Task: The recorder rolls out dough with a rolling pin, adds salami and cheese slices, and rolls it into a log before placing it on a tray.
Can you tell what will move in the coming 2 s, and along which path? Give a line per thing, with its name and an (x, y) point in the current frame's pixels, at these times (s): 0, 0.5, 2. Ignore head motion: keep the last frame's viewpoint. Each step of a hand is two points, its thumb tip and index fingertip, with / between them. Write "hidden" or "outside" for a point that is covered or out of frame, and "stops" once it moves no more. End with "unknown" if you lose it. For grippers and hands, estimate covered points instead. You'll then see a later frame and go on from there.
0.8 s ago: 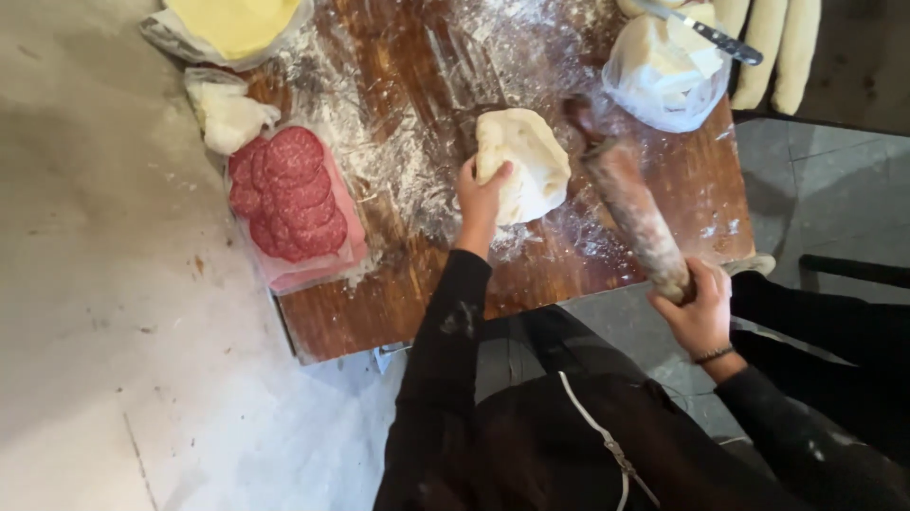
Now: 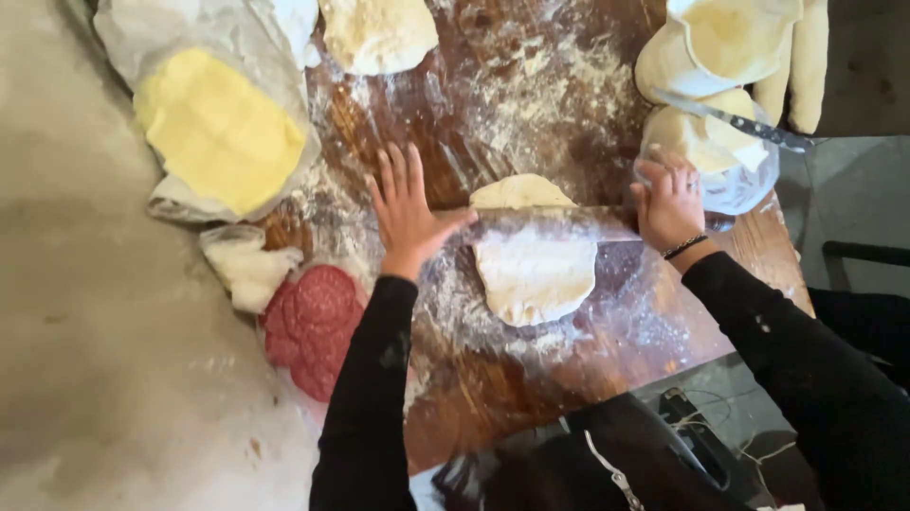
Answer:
wooden rolling pin: (552, 224) (540, 206) (541, 287)
left hand: (478, 216)/(413, 149) (470, 201)/(420, 105) (473, 343)/(390, 302)
right hand: (635, 192)/(644, 167) (636, 201)/(661, 165) (584, 232)/(590, 183)

